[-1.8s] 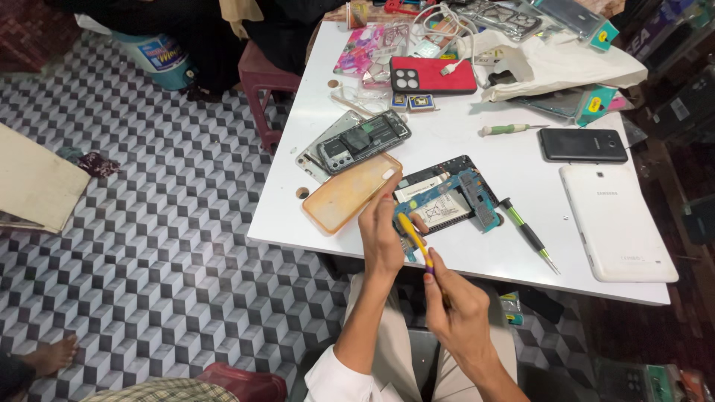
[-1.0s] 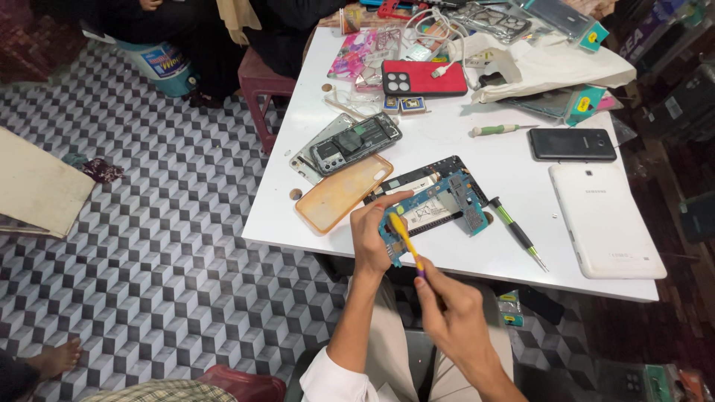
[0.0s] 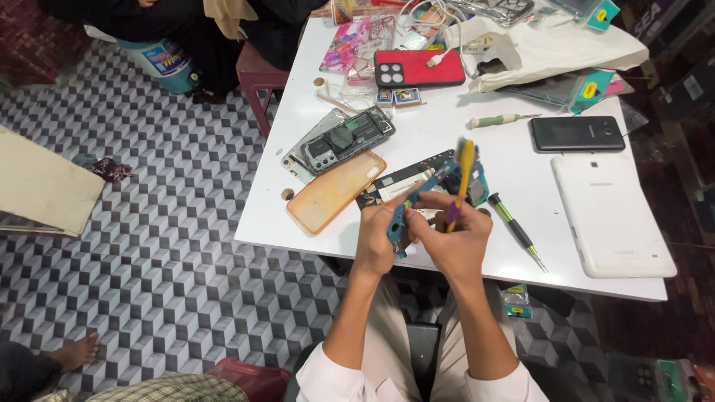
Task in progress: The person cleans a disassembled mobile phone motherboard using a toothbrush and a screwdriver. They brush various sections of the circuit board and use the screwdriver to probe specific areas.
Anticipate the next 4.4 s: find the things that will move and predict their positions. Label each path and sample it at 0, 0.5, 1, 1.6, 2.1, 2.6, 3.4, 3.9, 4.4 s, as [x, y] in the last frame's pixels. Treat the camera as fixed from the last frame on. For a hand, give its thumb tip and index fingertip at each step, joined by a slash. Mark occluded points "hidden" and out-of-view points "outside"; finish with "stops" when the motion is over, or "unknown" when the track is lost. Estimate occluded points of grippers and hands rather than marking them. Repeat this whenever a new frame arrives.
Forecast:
yellow and purple toothbrush: [461, 192] [460, 208] [413, 240] [420, 233] [395, 259] [402, 258] [410, 264] [412, 272] [400, 275]
blue motherboard: [430, 184] [423, 187] [416, 183] [417, 183] [420, 192] [422, 193] [413, 186] [405, 182] [410, 187]
left hand: [388, 204]/[421, 185] [375, 209]/[409, 195] [361, 200]/[403, 195] [364, 203]/[401, 193] [364, 204]/[403, 200] [361, 202]/[403, 199] [364, 204]/[402, 192] [357, 206]/[394, 189] [358, 204]/[397, 191]
right hand: [412, 213]/[423, 198] [407, 224]/[425, 198] [425, 256]/[410, 257] [427, 256]/[415, 254] [401, 277]/[392, 271] [407, 276]/[397, 276] [415, 284]/[404, 282] [415, 292]/[405, 286] [405, 290]/[394, 284]

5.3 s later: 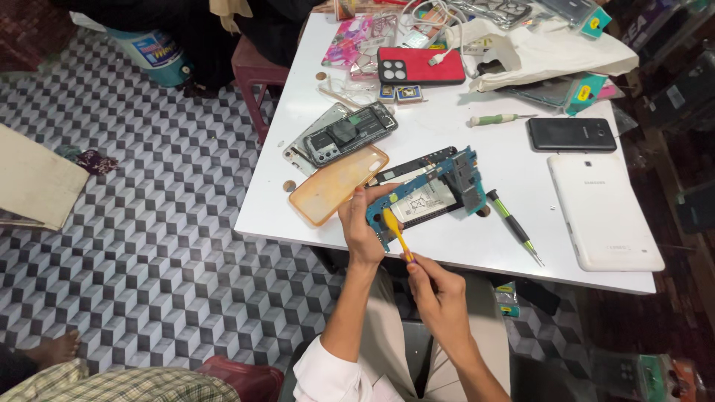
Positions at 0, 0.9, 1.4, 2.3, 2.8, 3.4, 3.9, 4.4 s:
yellow and purple toothbrush: [406, 250] [405, 279] [404, 249] [417, 239] [419, 234] [419, 240] [437, 227] [426, 229]
left hand: [353, 189]/[396, 189] [331, 202]/[395, 187] [366, 192]/[401, 188] [366, 192]/[403, 188] [371, 194]/[403, 193] [367, 195]/[405, 193] [368, 194]/[402, 193] [361, 191]/[394, 185]
right hand: [414, 268]/[406, 258] [411, 295]/[399, 292] [413, 259]/[405, 262] [424, 253]/[415, 252] [425, 255]/[417, 252] [430, 254]/[425, 246] [441, 253]/[432, 245] [436, 247]/[424, 246]

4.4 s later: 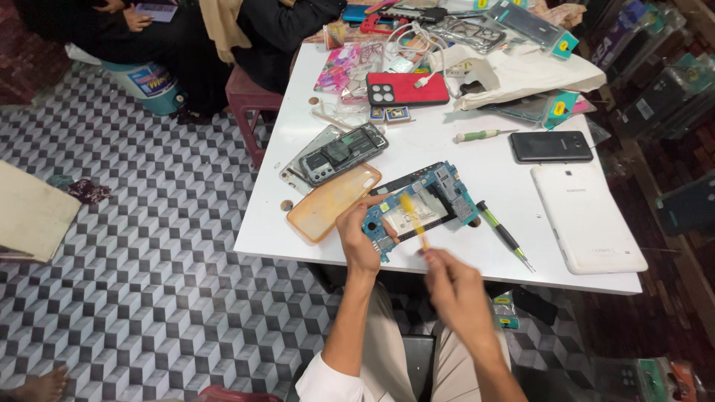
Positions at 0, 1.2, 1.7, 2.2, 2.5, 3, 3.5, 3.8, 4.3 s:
yellow and purple toothbrush: [422, 239] [408, 246] [412, 231] [409, 235] [406, 238] [402, 240] [403, 242] [402, 253] [398, 273]
left hand: [358, 204]/[390, 197] [361, 200]/[391, 194] [327, 202]/[391, 193] [325, 203]/[391, 196] [328, 203]/[399, 197] [328, 205]/[397, 200] [324, 205]/[396, 199] [324, 206]/[392, 199] [318, 204]/[390, 195]
right hand: [432, 256]/[421, 255] [419, 261]/[408, 233] [420, 263]/[413, 232] [423, 260]/[413, 235] [419, 261]/[409, 236] [416, 259]/[402, 237] [418, 260]/[407, 241] [415, 267]/[403, 250] [413, 288]/[400, 266]

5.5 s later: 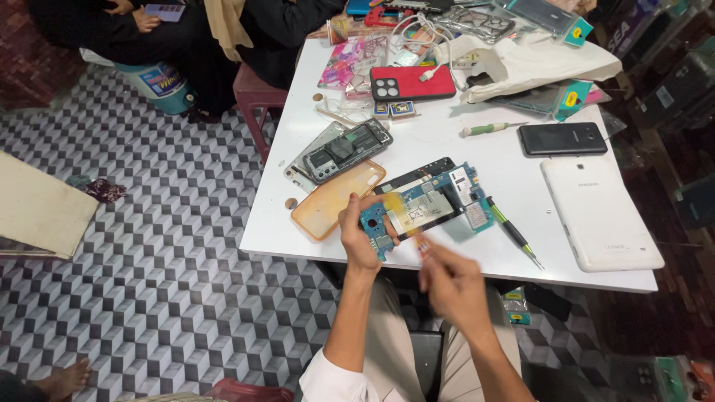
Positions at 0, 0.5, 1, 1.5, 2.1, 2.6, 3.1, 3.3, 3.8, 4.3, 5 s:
yellow and purple toothbrush: [417, 236] [410, 240] [467, 214] [468, 215] [448, 236] [467, 222] [473, 213] [473, 216] [527, 200] [512, 189] [469, 213]
blue motherboard: [418, 190] [416, 190] [417, 197] [417, 193] [424, 196] [421, 197] [421, 197] [421, 196] [420, 196] [425, 212] [403, 228]
left hand: [349, 196]/[388, 199] [361, 200]/[392, 197] [362, 205]/[394, 202] [361, 205]/[395, 200] [364, 207]/[399, 200] [364, 208]/[400, 199] [362, 210]/[397, 200] [361, 208]/[396, 200] [366, 207]/[396, 203] [355, 185]/[415, 206] [404, 223]/[432, 214]
right hand: [428, 259]/[414, 244] [425, 255]/[417, 233] [469, 243]/[469, 219] [477, 244]/[471, 221] [458, 249]/[449, 227] [477, 245]/[470, 224] [482, 243]/[475, 221] [481, 243]/[474, 223] [508, 219]/[527, 199] [499, 217]/[499, 196] [490, 239]/[476, 218]

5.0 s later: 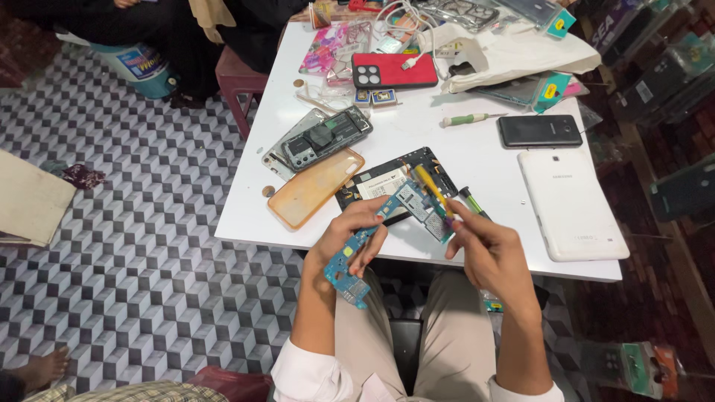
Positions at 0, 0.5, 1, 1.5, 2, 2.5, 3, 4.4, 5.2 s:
yellow and purple toothbrush: [445, 205] [443, 207] [440, 213] [426, 232] [434, 220] [409, 232] [430, 226] [400, 230] [401, 219]
blue motherboard: [378, 219] [371, 225] [373, 221] [373, 228] [371, 235] [367, 239] [366, 238] [371, 230] [370, 230]
left hand: [378, 214]/[408, 205] [376, 215]/[405, 206] [377, 217]/[405, 208] [378, 221]/[402, 214] [380, 214]/[389, 188] [378, 213]/[395, 195] [376, 213]/[397, 212] [367, 195]/[375, 245] [344, 193]/[401, 212]
right hand: [464, 232]/[452, 210] [460, 232]/[451, 213] [456, 234]/[446, 216] [440, 248]/[427, 226] [443, 244]/[440, 222] [419, 249]/[415, 230] [432, 252]/[434, 231] [407, 249]/[404, 227] [406, 246]/[405, 224]

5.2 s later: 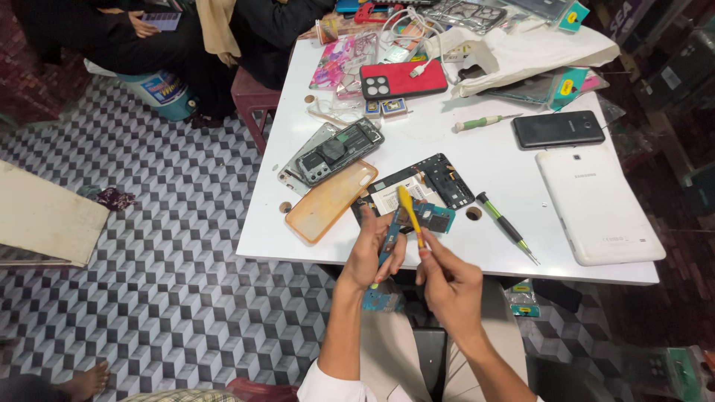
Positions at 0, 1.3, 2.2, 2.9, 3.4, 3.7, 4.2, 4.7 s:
yellow and purple toothbrush: [418, 231] [430, 239] [433, 246] [429, 234] [430, 237] [418, 239] [427, 238] [420, 248]
left hand: [360, 209]/[418, 225] [383, 204]/[396, 251] [385, 204]/[400, 233] [393, 205]/[400, 237] [393, 207]/[403, 234] [391, 208]/[423, 208] [390, 206]/[422, 202] [385, 197]/[401, 238]
right hand: [425, 258]/[423, 237] [434, 264]/[433, 240] [439, 269]/[438, 246] [431, 262]/[432, 240] [437, 257]/[435, 236] [427, 261]/[424, 238] [432, 262]/[430, 241] [426, 269]/[423, 248]

